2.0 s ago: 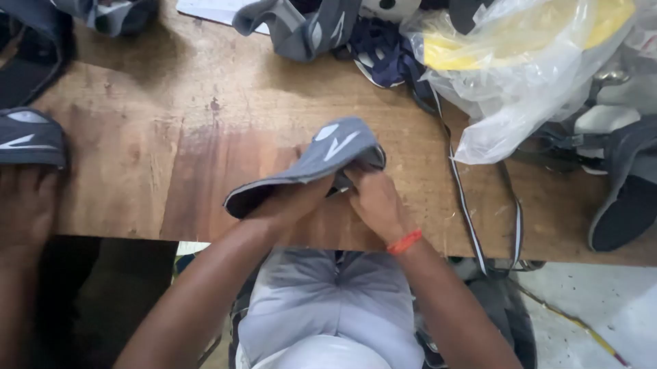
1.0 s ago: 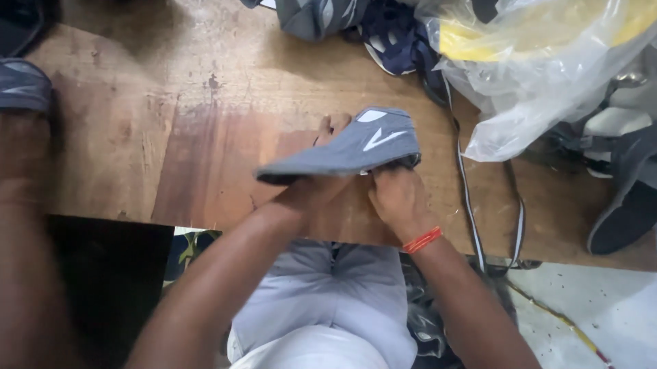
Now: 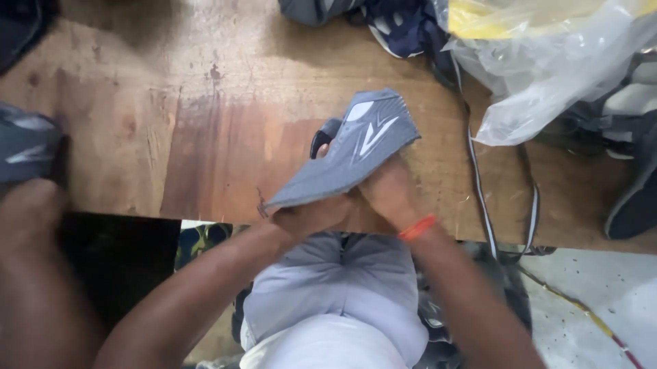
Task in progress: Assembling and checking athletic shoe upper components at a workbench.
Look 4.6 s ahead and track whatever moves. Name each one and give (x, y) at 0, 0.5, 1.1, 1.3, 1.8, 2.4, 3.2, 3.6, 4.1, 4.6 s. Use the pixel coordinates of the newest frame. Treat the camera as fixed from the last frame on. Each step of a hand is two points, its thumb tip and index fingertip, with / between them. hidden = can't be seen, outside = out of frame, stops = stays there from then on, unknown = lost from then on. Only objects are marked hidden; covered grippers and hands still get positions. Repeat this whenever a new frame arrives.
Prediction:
grey shoe upper with white logo: (351, 152) (348, 161) (353, 153) (342, 135) (373, 145) (377, 144) (383, 133) (387, 139) stops
left hand: (351, 186)/(358, 156) (364, 195)/(370, 171) (394, 198)/(398, 152) (372, 147)/(353, 122) (338, 175)/(339, 154) (338, 144)/(343, 107) (354, 153)/(342, 155) (350, 174)/(353, 164) (344, 198)/(338, 193) (367, 194)/(363, 141)
right hand: (355, 172)/(352, 153) (348, 165)/(348, 149) (405, 144)/(389, 111) (387, 152)/(389, 118) (349, 168)/(339, 134) (374, 161)/(367, 131) (365, 135)/(369, 107) (375, 149)/(371, 117) (372, 160)/(368, 138) (382, 162)/(382, 141)

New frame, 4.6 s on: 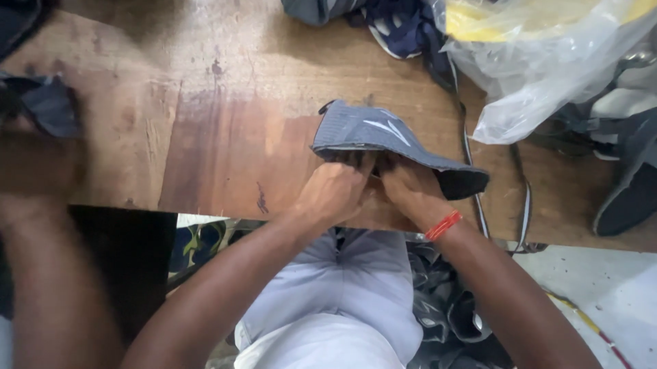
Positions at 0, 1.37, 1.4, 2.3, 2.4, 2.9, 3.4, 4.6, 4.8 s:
grey shoe upper with white logo: (388, 138) (378, 137) (378, 137) (376, 142) (365, 131) (399, 98) (435, 153) hidden hidden
grey shoe upper with white logo: (318, 10) (318, 10) (318, 10) (318, 10) (318, 10) (318, 10) (318, 10) outside (427, 106)
left hand: (370, 192)/(367, 139) (379, 204)/(361, 195) (380, 203)/(362, 192) (383, 213)/(384, 180) (393, 210)/(388, 169) (335, 181)/(315, 141) (422, 247)/(417, 215) outside (374, 97)/(361, 118)
right hand: (384, 161)/(384, 140) (354, 168)/(344, 155) (353, 169)/(341, 156) (320, 171)/(323, 144) (285, 182)/(319, 174) (378, 172)/(381, 145) (495, 184)/(465, 170) (336, 204)/(350, 210) (405, 183)/(454, 157)

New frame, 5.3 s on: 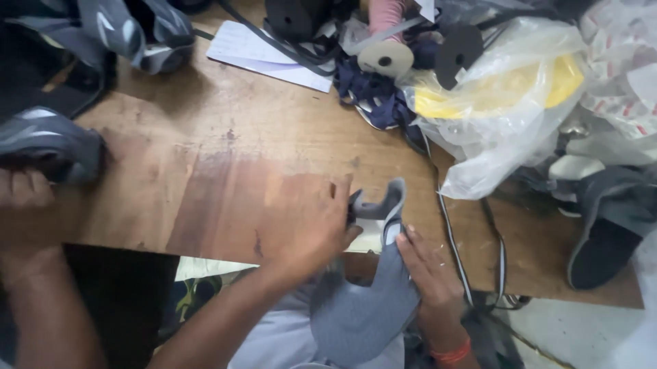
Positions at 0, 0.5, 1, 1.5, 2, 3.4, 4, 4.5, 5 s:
grey shoe upper with white logo: (375, 272) (354, 265) (334, 199) (335, 160) (346, 172) (342, 165) (346, 179) (360, 170) (340, 170)
left hand: (356, 225)/(352, 177) (324, 174)/(318, 166) (339, 244)/(346, 230) (326, 198)/(339, 178) (332, 201)/(335, 195) (349, 216)/(340, 188) (348, 209)/(352, 193) (350, 211)/(355, 198) (328, 195)/(331, 190)
right hand: (405, 267)/(401, 235) (403, 254)/(391, 228) (384, 208)/(364, 186) (348, 200)/(348, 183) (351, 203)/(355, 190) (364, 183)/(366, 183) (357, 194)/(352, 183) (354, 201)/(352, 190) (359, 228)/(349, 216)

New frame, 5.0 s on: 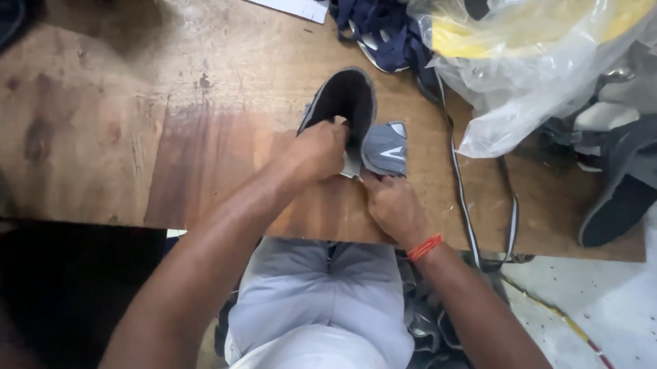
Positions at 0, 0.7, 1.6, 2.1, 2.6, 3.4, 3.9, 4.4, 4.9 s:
grey shoe upper with white logo: (357, 121) (371, 145) (356, 130) (366, 126) (373, 164) (373, 148) (384, 153) (333, 132) (322, 148)
left hand: (338, 148)/(341, 141) (363, 238)/(385, 216) (344, 170)/(352, 151) (347, 170)/(349, 155) (345, 199)/(354, 169) (337, 211)/(336, 211) (342, 220)/(343, 211) (354, 159)/(357, 148) (328, 145)/(327, 136)
right hand: (373, 188)/(362, 174) (355, 173)/(353, 139) (361, 176)/(359, 155) (371, 172)/(371, 155) (367, 204)/(365, 159) (367, 183)/(358, 160) (368, 169)/(361, 144) (336, 164)/(346, 160) (354, 168)/(356, 150)

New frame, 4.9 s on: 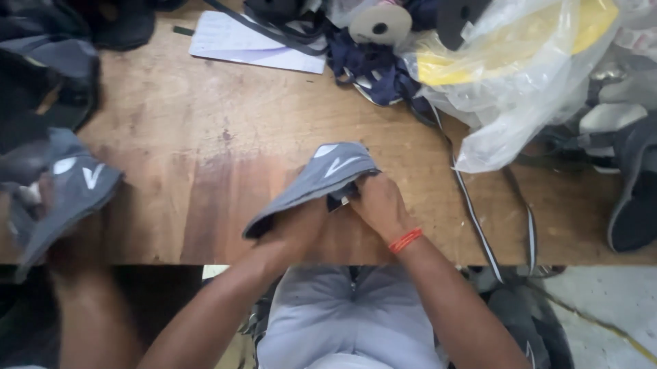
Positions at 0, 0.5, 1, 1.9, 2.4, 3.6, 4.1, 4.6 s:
grey shoe upper with white logo: (318, 179) (332, 175) (330, 178) (317, 178) (325, 194) (321, 173) (332, 183) (338, 178)
left hand: (321, 175)/(322, 168) (340, 174)/(333, 169) (341, 176)/(336, 171) (326, 180)/(328, 174) (329, 207)/(323, 180) (321, 193)/(326, 180) (333, 213)/(342, 189) (338, 209)/(344, 187)
right hand: (350, 194)/(349, 177) (356, 193)/(354, 177) (356, 204)/(350, 187) (337, 203)/(338, 196) (332, 227)/(335, 199) (327, 231)/(328, 196) (359, 186)/(349, 176) (333, 185)/(326, 173)

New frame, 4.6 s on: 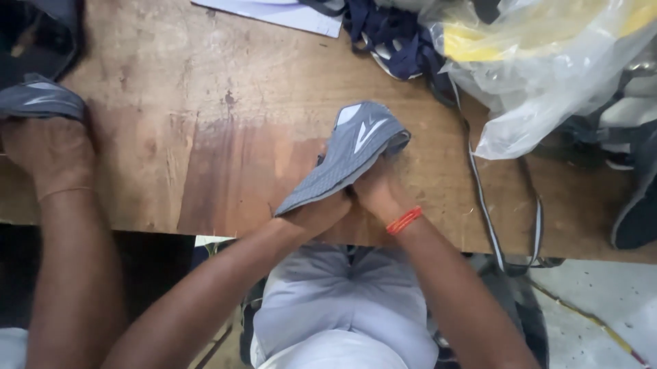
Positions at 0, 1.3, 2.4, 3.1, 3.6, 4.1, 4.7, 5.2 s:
grey shoe upper with white logo: (347, 154) (325, 139) (380, 150) (381, 154) (383, 149) (383, 145) (389, 146) (389, 152)
left hand: (345, 186)/(352, 164) (357, 176)/(334, 138) (344, 172)/(346, 164) (348, 169)/(358, 148) (345, 180)/(347, 175) (349, 167)/(353, 151) (352, 180)/(364, 161) (368, 201)/(366, 167)
right hand: (342, 161)/(335, 147) (383, 128)/(368, 102) (367, 157)/(369, 138) (362, 167)/(370, 139) (369, 156)/(372, 128) (370, 151)/(376, 132) (383, 162)/(385, 137) (380, 190)/(376, 154)

